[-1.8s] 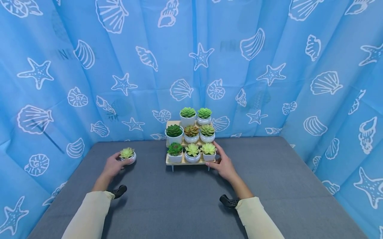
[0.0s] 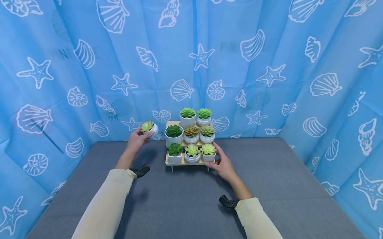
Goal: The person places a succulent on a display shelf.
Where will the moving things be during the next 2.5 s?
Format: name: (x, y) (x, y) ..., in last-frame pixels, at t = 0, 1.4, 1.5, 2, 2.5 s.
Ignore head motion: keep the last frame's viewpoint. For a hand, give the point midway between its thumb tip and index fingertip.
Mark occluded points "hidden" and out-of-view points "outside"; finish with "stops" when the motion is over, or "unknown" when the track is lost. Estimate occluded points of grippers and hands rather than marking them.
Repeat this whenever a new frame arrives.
pale green succulent in round white pot: (149, 129) (169, 117) (170, 118) stops
left hand: (155, 129) (169, 118) (169, 118) (170, 120) (170, 121)

